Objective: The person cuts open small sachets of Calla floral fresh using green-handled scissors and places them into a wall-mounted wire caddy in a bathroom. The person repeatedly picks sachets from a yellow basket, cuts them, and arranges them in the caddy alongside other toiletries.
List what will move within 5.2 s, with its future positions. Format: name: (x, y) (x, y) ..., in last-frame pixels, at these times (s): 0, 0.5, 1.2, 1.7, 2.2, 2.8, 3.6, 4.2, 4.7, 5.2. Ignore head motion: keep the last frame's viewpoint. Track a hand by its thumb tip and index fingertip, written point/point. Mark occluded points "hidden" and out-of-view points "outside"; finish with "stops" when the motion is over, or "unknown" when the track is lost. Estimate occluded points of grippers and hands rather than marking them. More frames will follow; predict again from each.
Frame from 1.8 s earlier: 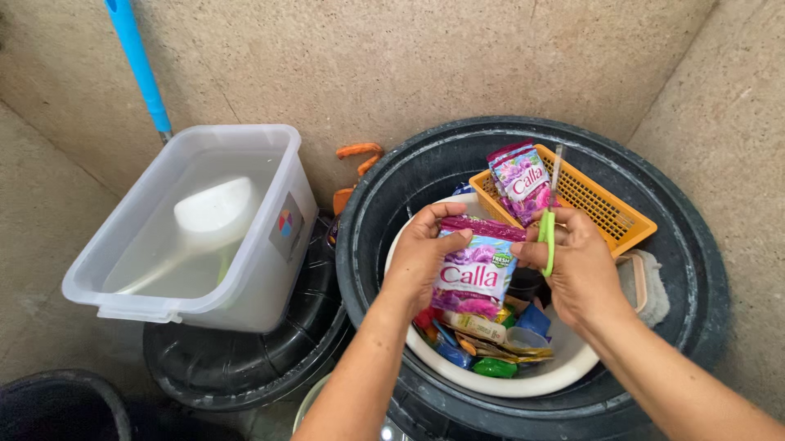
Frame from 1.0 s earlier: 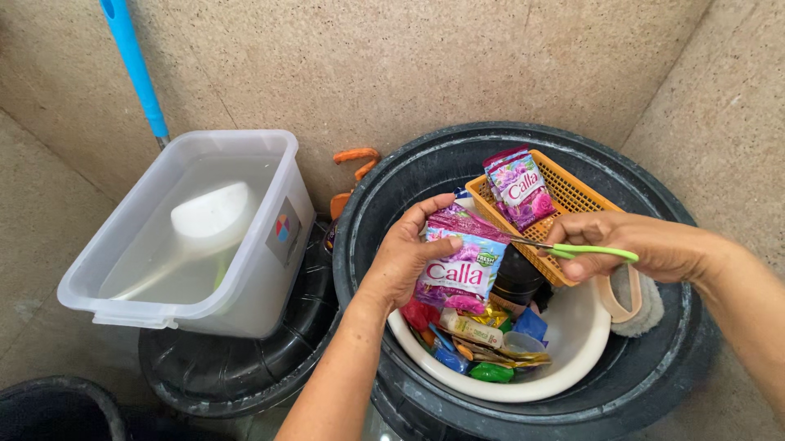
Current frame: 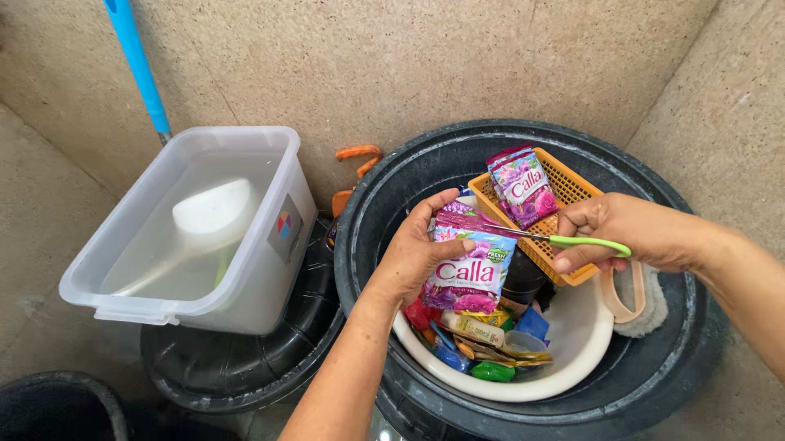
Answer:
green-handled scissors: (554, 240) (541, 241) (541, 246) (546, 255) (548, 262) (551, 267) (540, 260) (584, 177) (550, 153) (520, 143)
pink floral Calla sachet: (469, 267) (481, 278) (488, 279) (501, 292) (517, 302) (538, 305) (529, 302) (591, 238) (576, 191) (547, 202)
left hand: (473, 245)/(460, 193) (486, 255)/(471, 199) (476, 244)/(473, 204) (489, 257)/(487, 212) (504, 270)/(503, 222) (520, 278)/(521, 231) (507, 279)/(508, 243) (481, 241)/(480, 257) (478, 248)/(480, 246) (476, 246)/(484, 264)
right hand: (547, 266)/(575, 259) (532, 264)/(556, 260) (536, 269)/(554, 262) (544, 282)/(559, 271) (545, 288)/(556, 280) (546, 294)/(559, 285) (530, 288)/(524, 257) (579, 212)/(570, 186) (562, 166)/(549, 149) (528, 150)/(532, 133)

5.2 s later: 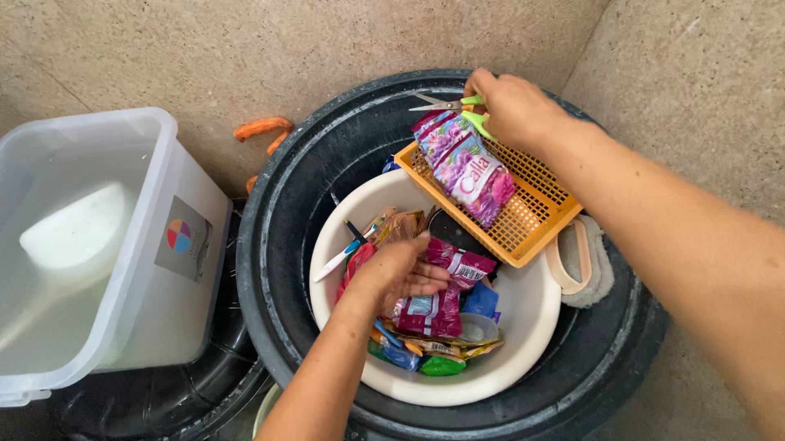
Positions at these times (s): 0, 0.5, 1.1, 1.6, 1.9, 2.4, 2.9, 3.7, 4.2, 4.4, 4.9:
green-handled scissors: (461, 107) (484, 179) (506, 174) (497, 200) (487, 260) (499, 258) (504, 268) (546, 254) stops
pink floral Calla sachet: (429, 311) (432, 295) (453, 223) (443, 263) (435, 285) (399, 268) (407, 288) (426, 284) (427, 289) (427, 288) (437, 295)
pink floral Calla sachet: (457, 263) (460, 259) (438, 266) hidden hidden hidden hidden (438, 219) (439, 220) stops
left hand: (427, 235)/(440, 252) (441, 220)/(434, 231) (443, 219)/(415, 210) (417, 202)/(434, 213) (420, 242)/(398, 200) (396, 252)/(360, 184) (416, 243)/(397, 202) (453, 278)/(417, 192) (457, 286)/(409, 185) (458, 287)/(413, 187) (433, 254)/(419, 194)
right hand: (470, 114)/(472, 93) (472, 212)/(490, 192) (476, 199)/(461, 186) (464, 241)/(474, 207) (456, 293)/(461, 251) (486, 278)/(488, 268) (498, 297)/(493, 279) (550, 284)/(533, 267) (544, 289)/(539, 267) (544, 289)/(553, 269) (542, 299)/(550, 275)

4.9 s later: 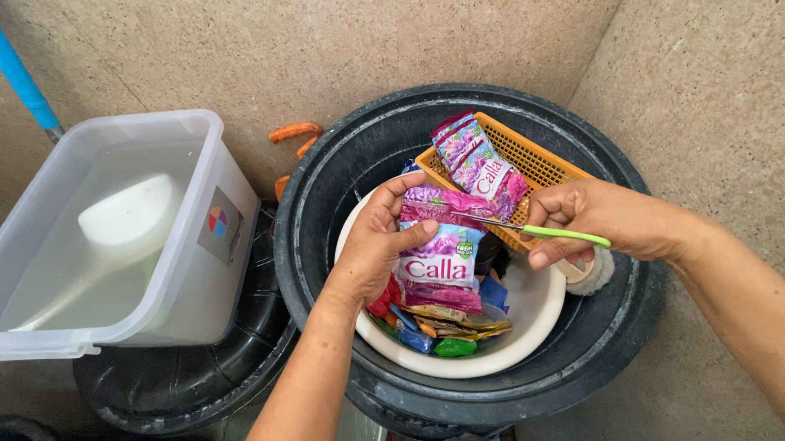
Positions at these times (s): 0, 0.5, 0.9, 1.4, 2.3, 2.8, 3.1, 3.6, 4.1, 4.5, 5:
green-handled scissors: (530, 229) (516, 235) (516, 230) (507, 235) (493, 237) (495, 240) (481, 231) (488, 236) (474, 198) (513, 125) (520, 142)
pink floral Calla sachet: (439, 263) (445, 271) (446, 259) (448, 275) (448, 282) (445, 284) (441, 271) (428, 266) (431, 239) (476, 177) (523, 195)
pink floral Calla sachet: (446, 202) (455, 208) (456, 206) (459, 212) (461, 215) (461, 217) (453, 204) (441, 205) (425, 181) (401, 163) (411, 168)
left hand: (437, 226)/(426, 178) (452, 238)/(443, 183) (443, 234)/(437, 180) (449, 246)/(448, 188) (454, 248)/(459, 196) (451, 254)/(458, 197) (450, 246)/(456, 187) (434, 246)/(435, 186) (430, 212)/(410, 162) (396, 161)/(381, 145) (427, 154)/(398, 151)
right hand: (529, 265)/(536, 248) (520, 271)/(528, 252) (519, 262)/(531, 247) (506, 267)/(523, 247) (491, 267)/(498, 255) (495, 273)/(511, 257) (484, 261)/(496, 249) (490, 275)/(489, 250) (456, 233)/(457, 191) (497, 161)/(500, 116) (523, 166)/(515, 141)

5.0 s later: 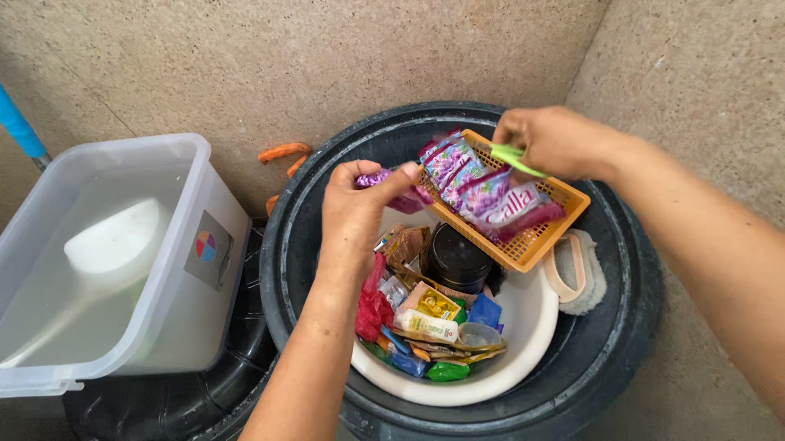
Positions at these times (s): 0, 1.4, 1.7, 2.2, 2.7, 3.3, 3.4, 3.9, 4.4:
green-handled scissors: (505, 154) (532, 174) (529, 146) (460, 158) (417, 249) (425, 308) (428, 309) (441, 306) (441, 306)
pink floral Calla sachet: (395, 187) (505, 216) (511, 211) stops
left hand: (410, 172)/(383, 169) (474, 201)/(461, 174) (499, 162)/(478, 149) (473, 167)/(464, 151) (424, 267)/(420, 265) (428, 293)/(425, 299) (429, 300)/(427, 302) (462, 206)/(452, 189) (481, 216)/(466, 190)
right hand: (511, 178)/(502, 152) (523, 199)/(531, 169) (513, 176)/(537, 152) (463, 185)/(474, 159) (447, 268)/(436, 255) (435, 297)/(426, 289) (436, 305)/(424, 288) (462, 209)/(459, 193) (532, 196)/(518, 174)

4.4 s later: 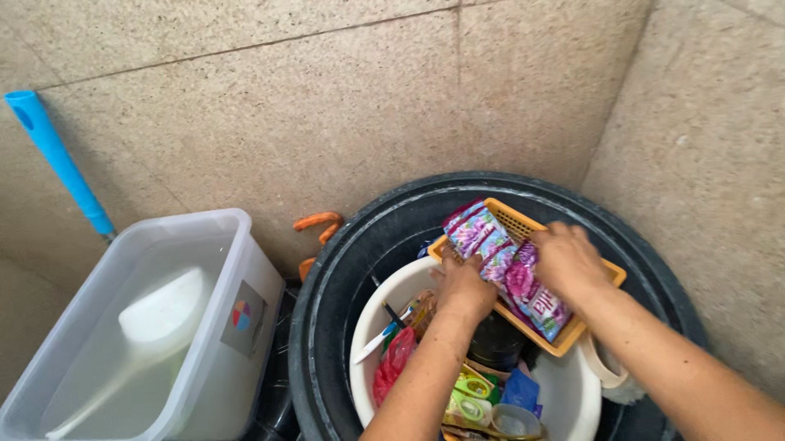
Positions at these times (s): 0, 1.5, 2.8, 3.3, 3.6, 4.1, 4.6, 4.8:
yellow plastic basket: (525, 276) outside outside outside outside outside outside outside
pink floral Calla sachet: (540, 298) (540, 298) (540, 298) (540, 298) (540, 298) outside outside outside
left hand: (497, 283)/(481, 254) outside outside outside outside outside outside outside
right hand: (549, 263)/(533, 238) (157, 341)/(166, 320) (34, 187)/(41, 178) (36, 162)/(83, 122) (73, 144)/(127, 138) (73, 129)/(92, 118) (44, 156)/(67, 142) (37, 169)/(74, 153)

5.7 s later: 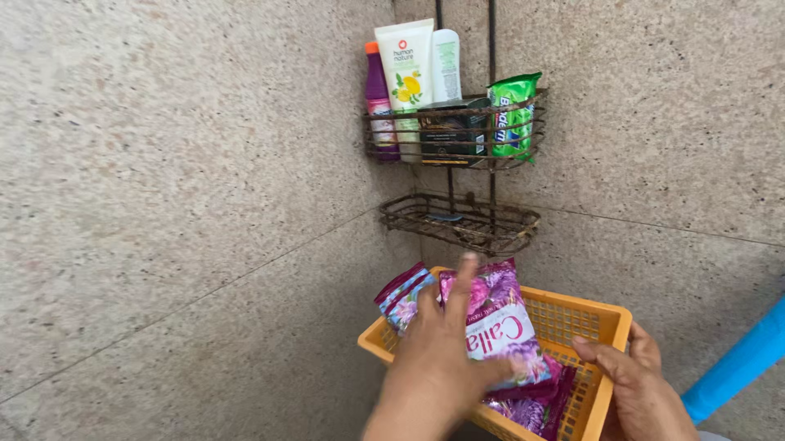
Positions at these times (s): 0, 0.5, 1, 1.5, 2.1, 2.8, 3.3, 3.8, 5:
yellow plastic basket: (503, 358) (493, 358) (483, 362) (486, 349) (460, 332) (489, 339) (485, 345) (517, 329) (629, 357)
pink floral Calla sachet: (494, 328) (499, 336) (516, 361) (473, 297) (422, 210) (409, 198) (404, 194) (402, 187) (402, 187)
left hand: (506, 380)/(459, 269) (500, 398)/(450, 307) (497, 362)/(480, 285) (465, 297)/(454, 259) (415, 209)/(399, 189) (398, 206)/(407, 187) (390, 212)/(398, 190) (396, 271)/(404, 278) (485, 315)/(471, 271)
right hand: (580, 343)/(599, 320) (565, 351)/(595, 321) (564, 348)/(589, 324) (561, 325)/(574, 294) (521, 296)/(541, 273) (557, 333)/(573, 297) (558, 337)/(575, 298) (599, 302)/(602, 269) (726, 315)/(730, 283)

